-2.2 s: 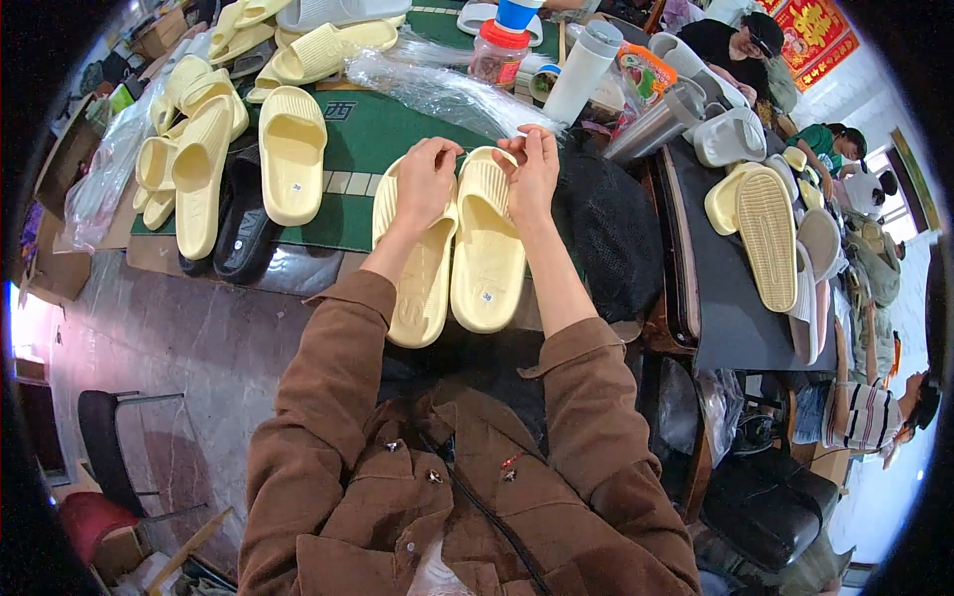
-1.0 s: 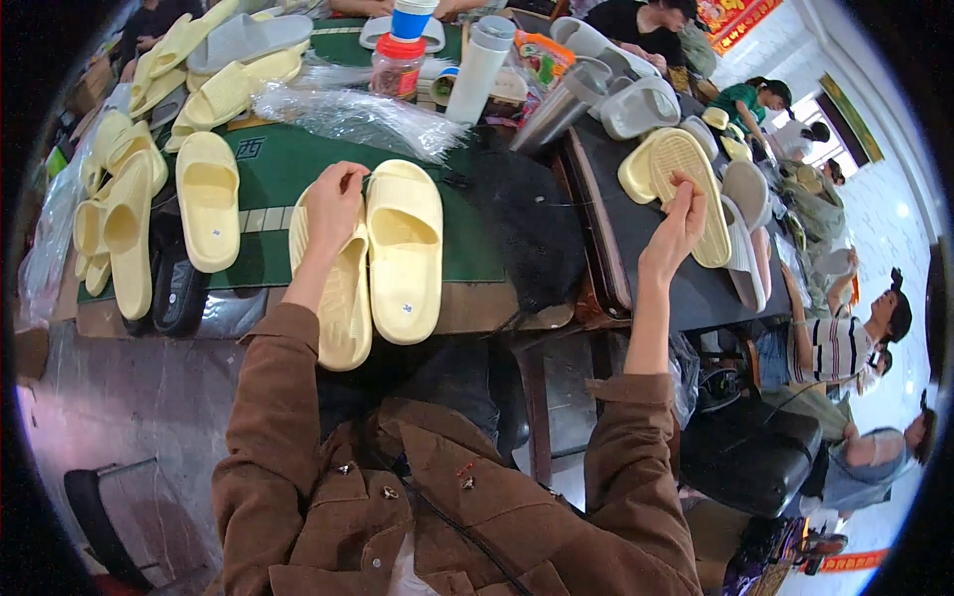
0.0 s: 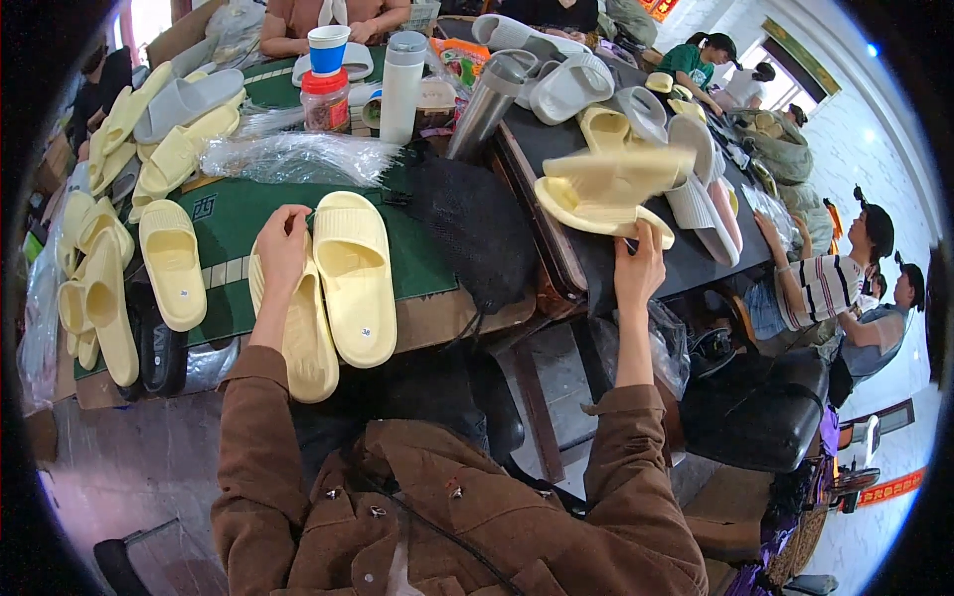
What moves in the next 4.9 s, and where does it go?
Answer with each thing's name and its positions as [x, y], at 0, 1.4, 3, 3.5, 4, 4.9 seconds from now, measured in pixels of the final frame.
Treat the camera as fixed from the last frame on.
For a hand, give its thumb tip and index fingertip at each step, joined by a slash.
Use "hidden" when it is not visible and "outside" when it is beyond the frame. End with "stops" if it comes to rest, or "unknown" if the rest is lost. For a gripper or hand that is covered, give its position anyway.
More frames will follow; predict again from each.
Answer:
pale yellow slipper: [301, 320] [274, 308] [84, 305] stops
pale yellow slipper with size sticker: [355, 279] [357, 274] [105, 249] stops
pale yellow slipper: [619, 170] [542, 234] [495, 263] [333, 335] [334, 335] [264, 265]
pale yellow slipper with size sticker: [599, 213] [610, 203] [573, 192] [407, 203] [403, 213] [383, 253]
left hand: [299, 215]/[303, 211] [353, 284]/[329, 251] [115, 267]/[105, 242] [314, 335]/[281, 275] [325, 357]/[300, 292] [191, 283]/[196, 263]
right hand: [620, 239]/[638, 222] [632, 237]/[645, 219] [608, 223]/[619, 200] [460, 229]/[447, 196] [447, 237]/[431, 211] [439, 247]/[413, 226]

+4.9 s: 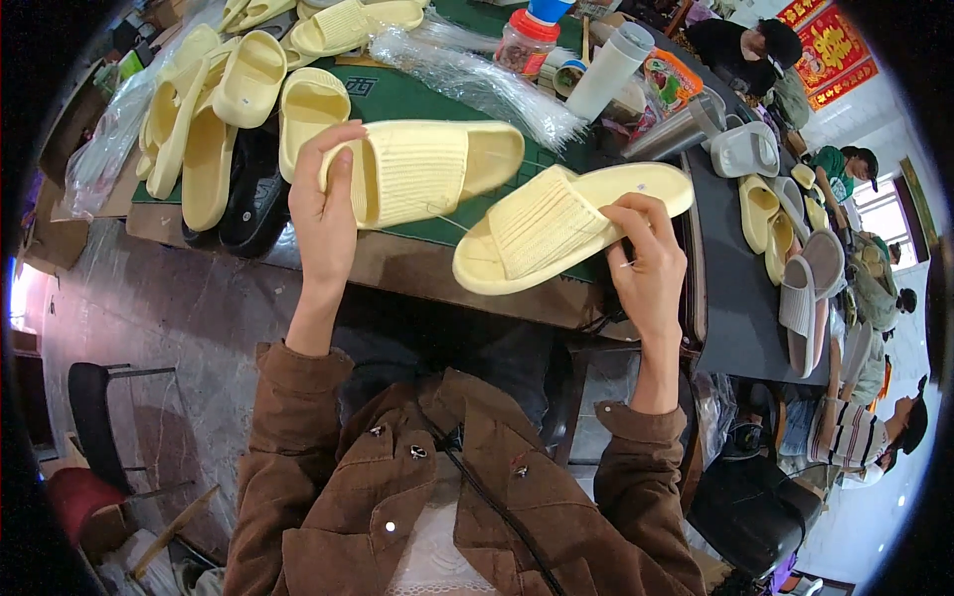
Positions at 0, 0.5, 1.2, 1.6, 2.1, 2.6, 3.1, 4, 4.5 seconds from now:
pale yellow slipper: [422, 171] [451, 174] [435, 167] [422, 221] [429, 257] [415, 237] [447, 220] stops
pale yellow slipper with size sticker: [569, 223] [482, 276] [482, 244] [501, 175] [509, 207] [510, 231] [517, 233] stops
thin clear plastic tie: [629, 265] [571, 262] [526, 299] hidden hidden hidden hidden [505, 227] [598, 219]
left hand: [347, 152]/[362, 134] [369, 155]/[385, 138] [362, 178]/[371, 162] [373, 172]/[381, 154] [401, 199]/[399, 160] [387, 209]/[401, 167] [438, 189]/[447, 153] [427, 196]/[439, 162] [423, 195]/[437, 164]
right hand: [617, 244]/[608, 214] [547, 279]/[541, 257] [526, 285]/[526, 223] [596, 196]/[596, 168] [545, 202]/[550, 197] [545, 242]/[560, 202] [562, 237]/[561, 209] [511, 226]/[501, 213] [520, 224]/[509, 213]

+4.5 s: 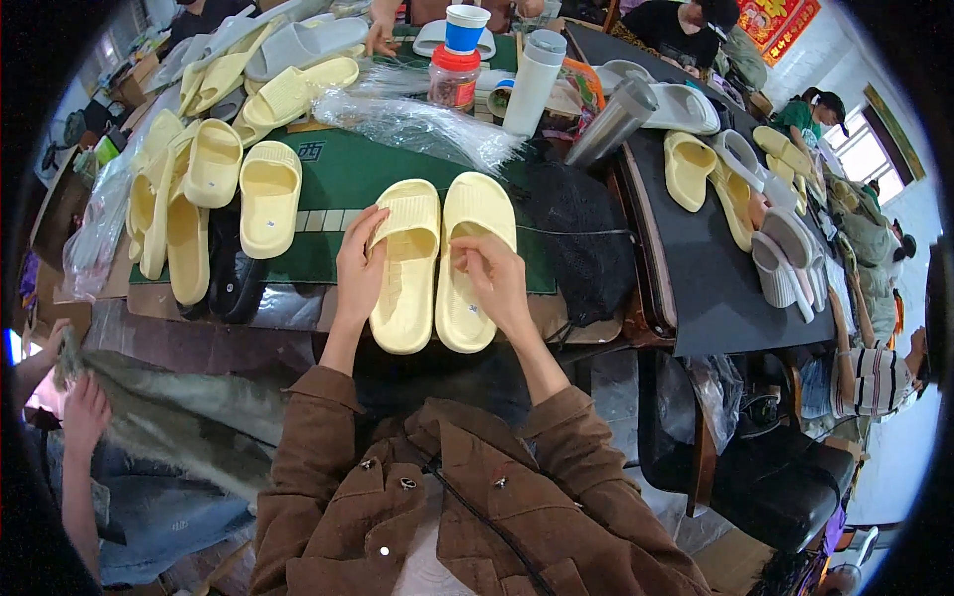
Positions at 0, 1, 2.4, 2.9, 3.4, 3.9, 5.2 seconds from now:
thin clear plastic tie: [544, 231] [475, 294] [488, 330] [454, 290] hidden hidden [470, 167]
left hand: [379, 244]/[385, 212] [386, 248]/[378, 218] [408, 343]/[415, 330] [408, 300]/[415, 286] [451, 296]/[413, 239] [456, 265]/[431, 231] [454, 244]/[438, 234]
right hand: [470, 252]/[457, 244] [470, 296]/[472, 252] [560, 311]/[555, 290] [488, 290]/[481, 287] [453, 248]/[463, 232] [451, 233]/[461, 229] [489, 169]/[485, 163]

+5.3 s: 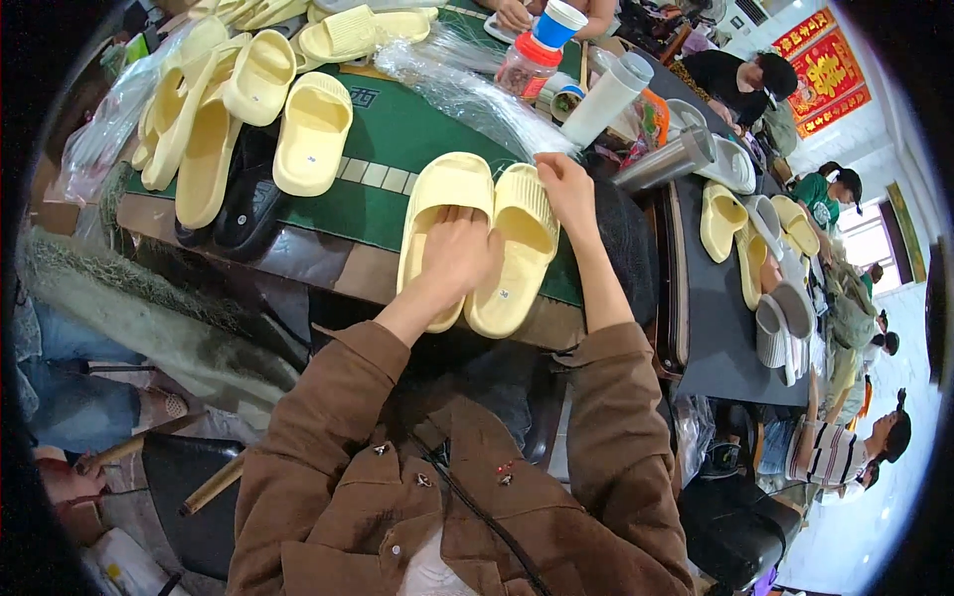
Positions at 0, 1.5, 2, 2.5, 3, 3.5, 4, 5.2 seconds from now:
thin clear plastic tie: [525, 161] [506, 159] [500, 137] [498, 151] [488, 147] [497, 149] [488, 146] [487, 143]
left hand: [495, 233]/[479, 218] [488, 236]/[475, 223] [494, 150]/[499, 139] [493, 157]/[495, 150] [489, 155]/[488, 154] [493, 155]/[492, 155] [480, 145]/[478, 145] [486, 151]/[482, 151]
right hand: [541, 166]/[539, 156] [529, 147]/[523, 142] [504, 146]/[499, 139] [504, 150]/[503, 140] [496, 153]/[495, 141] [510, 142]/[504, 141] [502, 153]/[496, 143] [499, 156]/[490, 141]

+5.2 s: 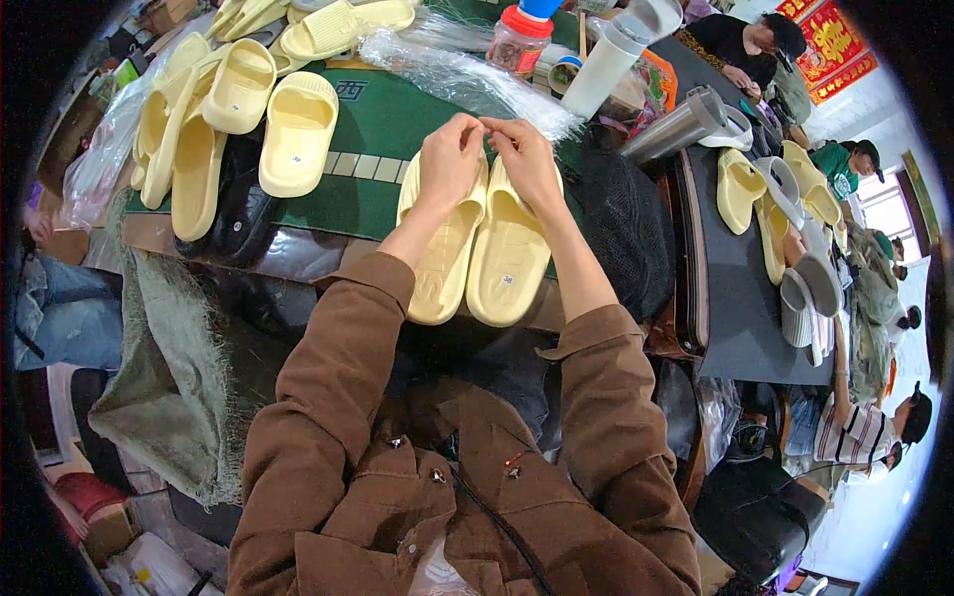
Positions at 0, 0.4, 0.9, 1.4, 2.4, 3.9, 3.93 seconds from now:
pale yellow slipper: [739, 189] [739, 189] [739, 189] [739, 189] [739, 189] [730, 210] [732, 216]
left hand: [481, 130]/[478, 131] [480, 130]/[478, 131] [484, 130]/[480, 133] [478, 132]/[480, 131] [462, 136]/[470, 113] [466, 143]/[476, 133] [469, 144]/[479, 133]
right hand: [497, 135]/[486, 120] [493, 138]/[481, 122] [493, 137]/[482, 121] [514, 116]/[499, 109] [660, 198]/[650, 196] [744, 209]/[753, 211] [745, 215]/[753, 216]

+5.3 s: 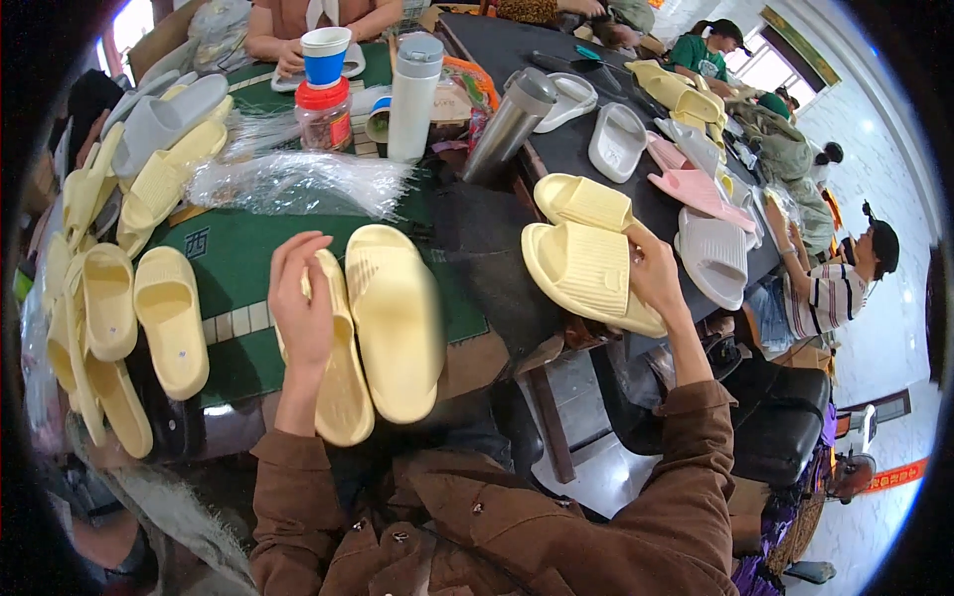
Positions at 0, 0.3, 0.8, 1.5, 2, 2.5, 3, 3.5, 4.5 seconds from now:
pale yellow slipper: [334, 350] [325, 332] [324, 324] [263, 354] [231, 368] [230, 390] stops
pale yellow slipper with size sticker: [395, 322] [395, 322] [390, 316] [313, 346] [279, 364] [257, 408] stops
pale yellow slipper: [590, 277] [560, 321] [502, 456] [395, 354] [328, 347] [321, 364] stops
pale yellow slipper with size sticker: [586, 206] [566, 233] [473, 333] [354, 265] [400, 303] [405, 323] stops
thin clear plastic tie: hidden hidden hidden hidden hidden hidden [405, 376] [459, 409] [474, 444]
left hand: [309, 263]/[323, 241] [369, 377]/[362, 340] [391, 319]/[367, 291] [311, 337]/[297, 315] [276, 349]/[262, 321] [314, 377]/[268, 344] [366, 382]/[342, 340] [419, 433]/[421, 424] [351, 464]/[350, 459]
right hand: [624, 250]/[624, 235] [608, 279]/[606, 265] [534, 378]/[524, 347] [435, 285]/[440, 291] [386, 290]/[383, 277] [412, 322]/[401, 309] [438, 393]/[418, 377] [541, 361]/[517, 345] [633, 326]/[627, 295]

